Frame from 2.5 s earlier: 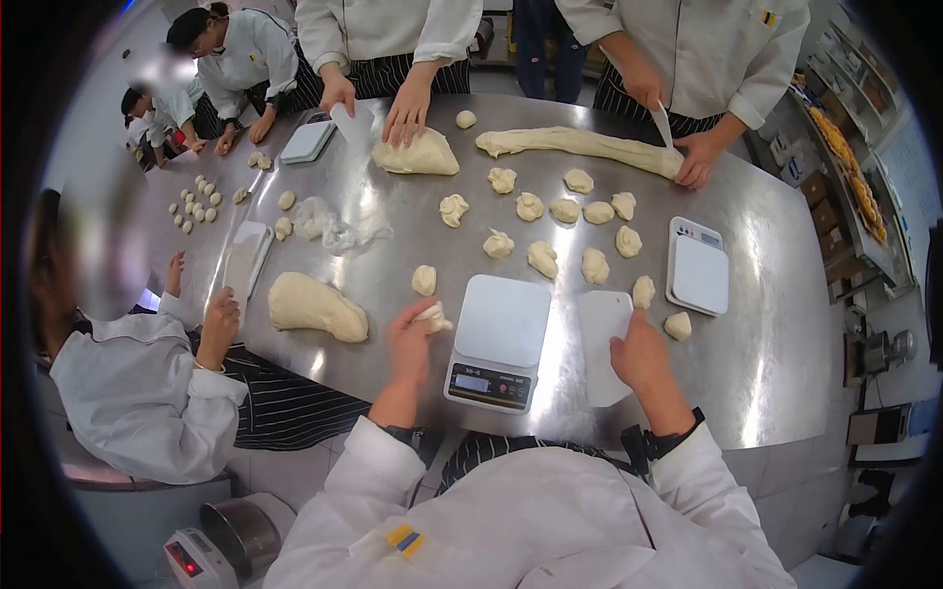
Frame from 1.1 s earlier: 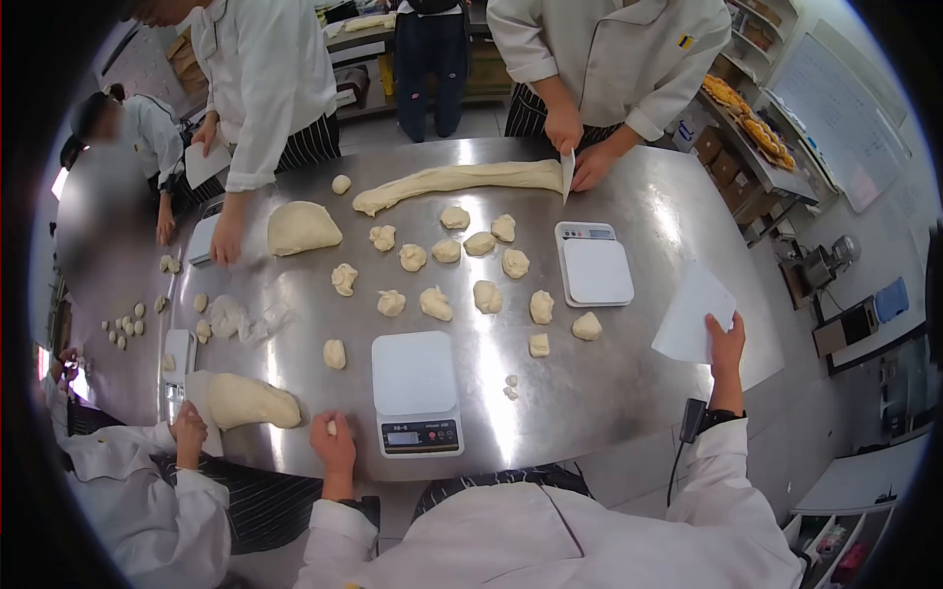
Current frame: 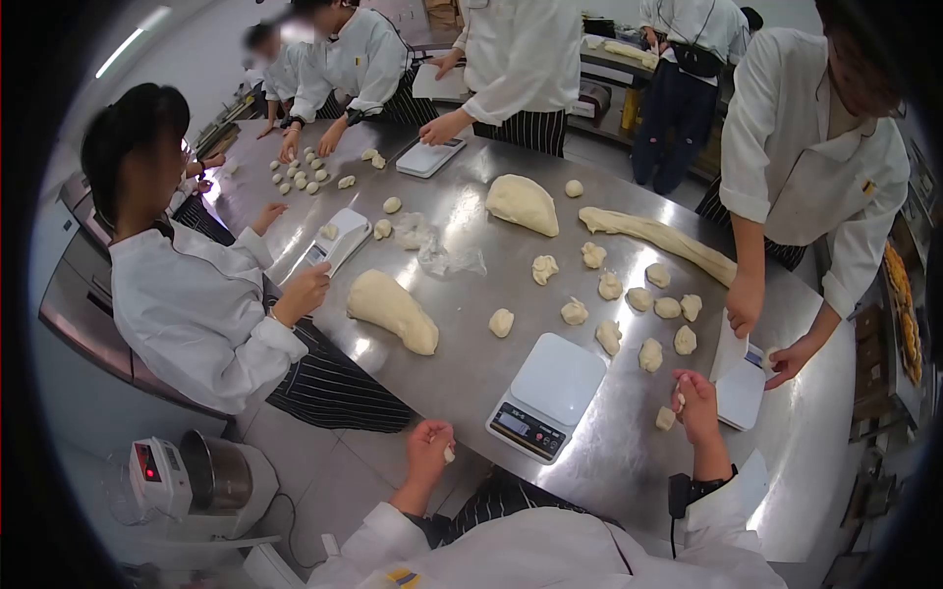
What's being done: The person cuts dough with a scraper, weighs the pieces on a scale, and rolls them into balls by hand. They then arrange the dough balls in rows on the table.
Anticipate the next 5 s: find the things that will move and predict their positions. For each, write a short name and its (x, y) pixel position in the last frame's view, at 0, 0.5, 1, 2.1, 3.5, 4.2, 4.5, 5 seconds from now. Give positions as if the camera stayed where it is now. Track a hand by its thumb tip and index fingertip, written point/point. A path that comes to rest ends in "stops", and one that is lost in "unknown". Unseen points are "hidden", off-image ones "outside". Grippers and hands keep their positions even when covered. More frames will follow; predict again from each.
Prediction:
white plastic dough scraper: (748, 483) (748, 483) (748, 483) (748, 483) (748, 483) (807, 456) (817, 456) (817, 456)
white digital scale with black panel: (547, 395) (547, 395) (547, 395) (547, 395) (547, 395) (535, 383) (521, 376) (521, 376)
small dough piece: (448, 454) (430, 443) (434, 453) (395, 507) (516, 426) (573, 405) (595, 395) (614, 469)
smaller dough piece: (665, 418) (665, 418) (664, 413) hidden (744, 398) (744, 398) (744, 398) (742, 502)
tiny dough scraps: (679, 395) (741, 410) hidden hidden hidden hidden hidden hidden
left hand: (443, 428)/(440, 427) (433, 417)/(432, 417) (437, 427)/(435, 427) (388, 484)/(389, 484) (531, 433)/(527, 424) (564, 394)/(553, 371) (603, 400)/(599, 387) (626, 478)/(632, 461)
right hand: (683, 376)/(671, 384) (744, 407)/(739, 402) (666, 419)/(669, 404) (738, 400)/(765, 381) (689, 452)/(715, 439) (799, 477)/(815, 465) (777, 445)/(788, 427) (733, 498)/(742, 496)

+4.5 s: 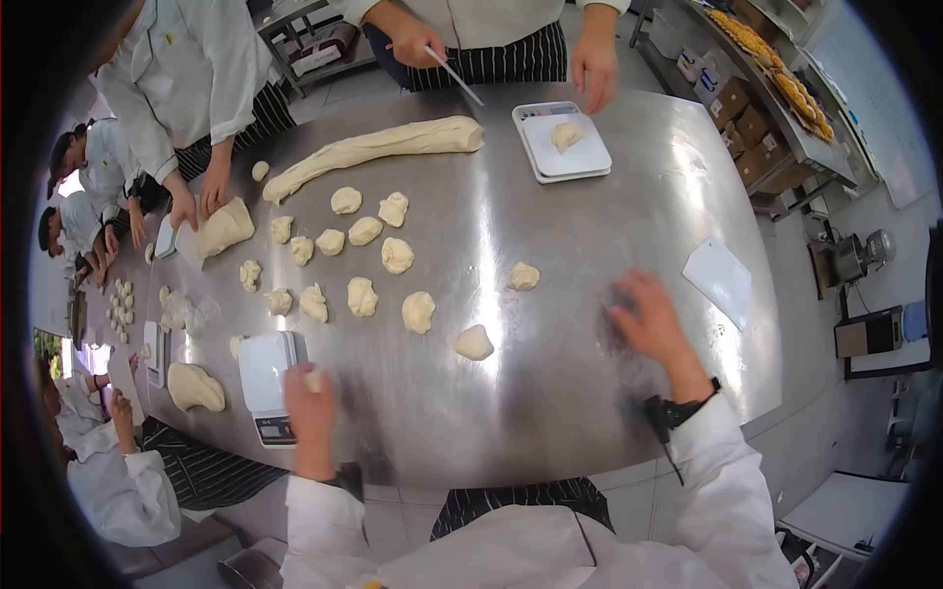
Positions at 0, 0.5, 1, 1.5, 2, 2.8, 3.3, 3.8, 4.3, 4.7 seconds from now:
small dough piece: (314, 381) (378, 445) (411, 449) (401, 450) (401, 450) (401, 450) (401, 450) (401, 450) (376, 443) (395, 430)
smaller dough piece: (523, 275) (591, 415) (569, 433) (581, 404) (581, 404) (581, 404) (522, 352) (574, 389) (591, 390) (577, 385)
left hand: (329, 378)/(316, 369) (403, 446)/(395, 427) (432, 453)/(432, 434) (389, 420)/(343, 387) (264, 358)/(165, 335) (479, 478)/(467, 468) (622, 506)/(625, 511) (521, 486)/(520, 458) (407, 432)/(404, 421) (411, 425)/(404, 410)
right hand: (624, 309)/(628, 278) (575, 414)/(584, 409) (557, 434)/(556, 429) (552, 424)/(547, 378) outside (600, 390)/(604, 378) (498, 376)/(504, 363) (547, 426)/(551, 409) (549, 391)/(553, 387) (557, 390)/(562, 370)

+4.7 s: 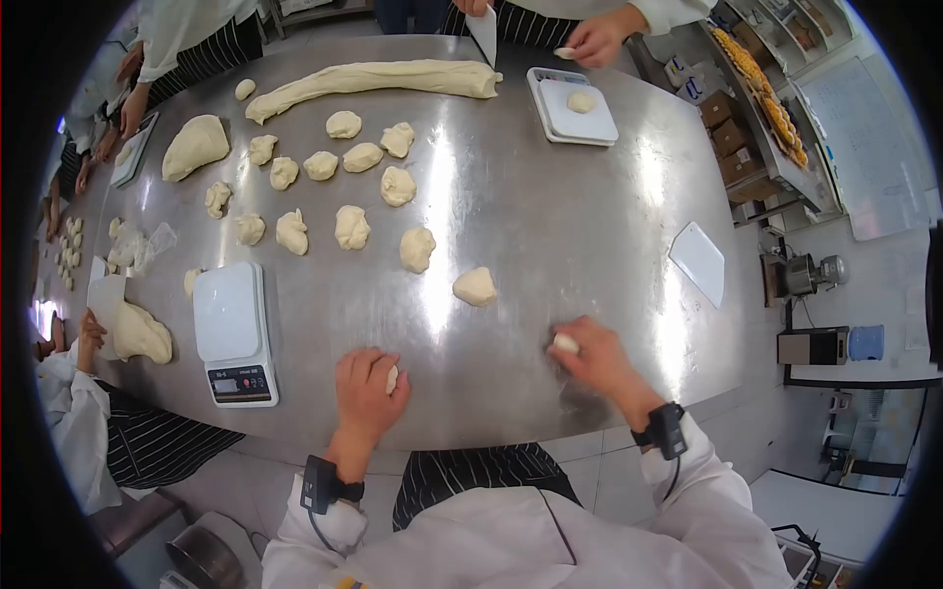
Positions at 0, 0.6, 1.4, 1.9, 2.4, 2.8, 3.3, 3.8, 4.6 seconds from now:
small dough piece: (387, 380) (382, 377) (403, 384) (370, 340) (409, 393) (415, 384) (401, 363) (380, 384) (366, 373)
smaller dough piece: (566, 343) (591, 286) (619, 212) stops
small dough piece: (474, 286) (474, 286) (517, 348) (556, 323) (534, 382) (521, 374) (522, 340) (549, 341) (530, 354)
left hand: (399, 377)/(394, 359) (397, 377)/(392, 364) (417, 385)/(424, 376) (398, 351)/(404, 344) (421, 385)/(423, 380) (438, 376)/(437, 371) (431, 358)/(430, 355) (414, 372)/(409, 369) (396, 369)/(395, 370)
right hand: (561, 342)/(567, 322) (722, 209)/(731, 177) (502, 354)/(510, 345) (528, 331)/(536, 332) (513, 381)/(516, 375) (503, 374)/(505, 370) (502, 353)/(510, 349) (527, 355)/(528, 351) (505, 357)/(509, 353)

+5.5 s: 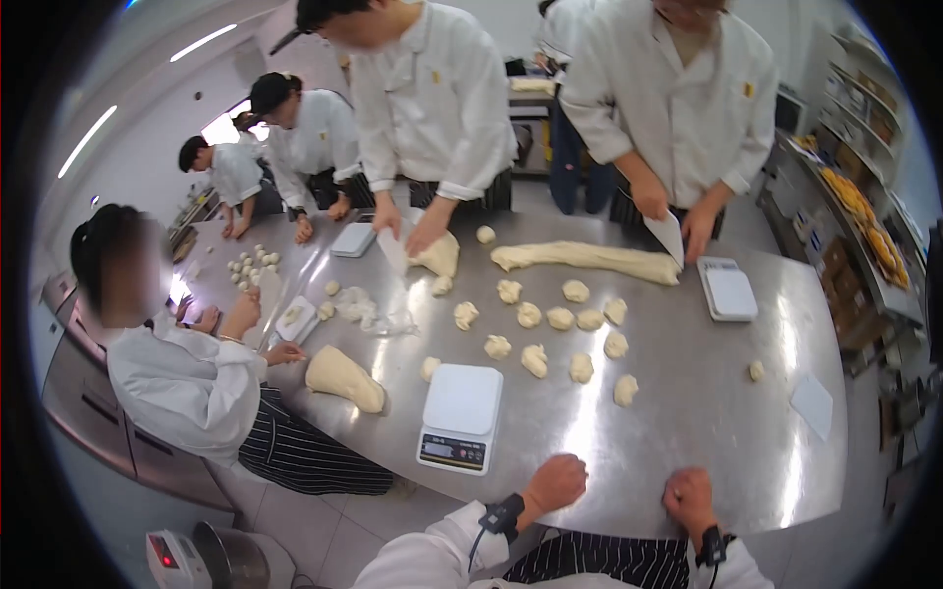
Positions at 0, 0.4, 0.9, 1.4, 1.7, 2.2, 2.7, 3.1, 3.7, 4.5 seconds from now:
small dough piece: (561, 479) (553, 480) (575, 484) (576, 472) (565, 468) (546, 416) stops
small dough piece: (684, 493) (683, 489) (662, 492) (675, 472) (669, 475) (713, 417) stops
small dough piece: (625, 389) (625, 389) (625, 389) (625, 389) (625, 389) (625, 389) (639, 387) (684, 498) (667, 475) (652, 496)
small dough piece: (581, 367) (581, 367) (581, 367) (581, 367) (581, 367) (581, 367) (577, 363) (586, 494) (608, 481) (599, 494)
left hand: (588, 482)/(583, 481) (581, 482)/(580, 480) (589, 484)/(591, 480) (575, 496)/(576, 459) (579, 492)/(586, 461) (553, 423)/(551, 400) (590, 373)/(593, 370) (606, 502)/(609, 491) (623, 494)/(625, 486) (611, 500)/(615, 495)
right hand: (665, 488)/(668, 486) (663, 484)/(665, 482) (653, 488)/(654, 485) (668, 489)/(678, 454) (655, 493)/(657, 466) (708, 425)/(711, 405) (628, 390)/(628, 383) (664, 501)/(669, 492) (654, 483)/(658, 476) (639, 496)/(645, 492)

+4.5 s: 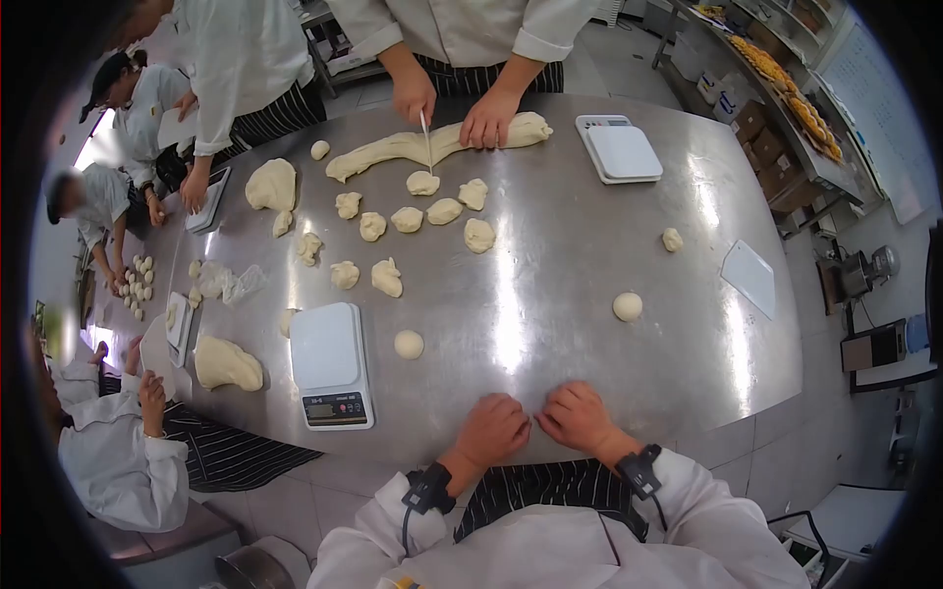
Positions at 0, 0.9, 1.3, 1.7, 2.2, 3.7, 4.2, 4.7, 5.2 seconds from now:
small dough piece: (567, 412) (568, 377) (565, 378) (573, 374) (587, 382) (576, 391) (575, 375) (561, 306) (561, 306)
small dough piece: (501, 423) (486, 392) (489, 395) (478, 391) (461, 400) (473, 403) (474, 391) (466, 332) (466, 332)
small oblong dough piece: (386, 277) (386, 277) (386, 277) (386, 277) (386, 277) (386, 277) (386, 277) (384, 269) (399, 261)
left hand: (518, 427)/(520, 421) (503, 398)/(507, 391) (508, 399)/(512, 395) (501, 396)/(503, 394) (490, 402)/(487, 402) (485, 419)/(482, 392) (480, 404)/(481, 383) (411, 292)/(395, 262) (400, 274)/(396, 256)
right hand: (551, 416)/(555, 411) (556, 386)/(558, 380) (550, 387)/(549, 381) (556, 383)/(558, 380) (567, 388)/(569, 386) (570, 407)/(569, 383) (568, 387)/(561, 371) (520, 279)/(525, 233) (474, 244)/(469, 224)

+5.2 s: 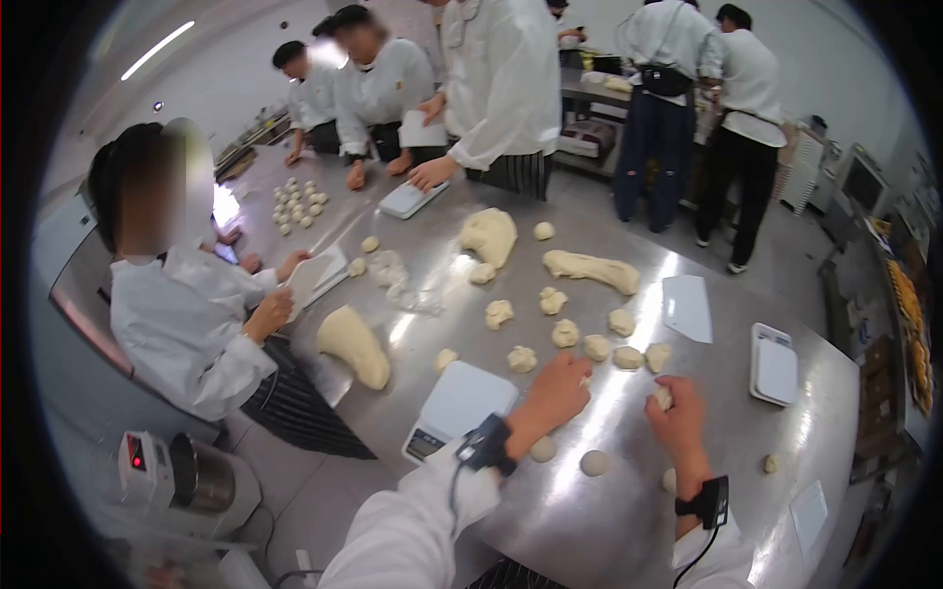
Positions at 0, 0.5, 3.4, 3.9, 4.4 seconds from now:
small dough piece: (663, 398) (616, 578) hidden hidden hidden
small oblong dough piece: (578, 378) (559, 539) hidden hidden hidden
left hand: (578, 393)/(584, 377) (576, 554)/(583, 546) unknown
right hand: (649, 404)/(655, 387) (599, 578)/(605, 572) unknown

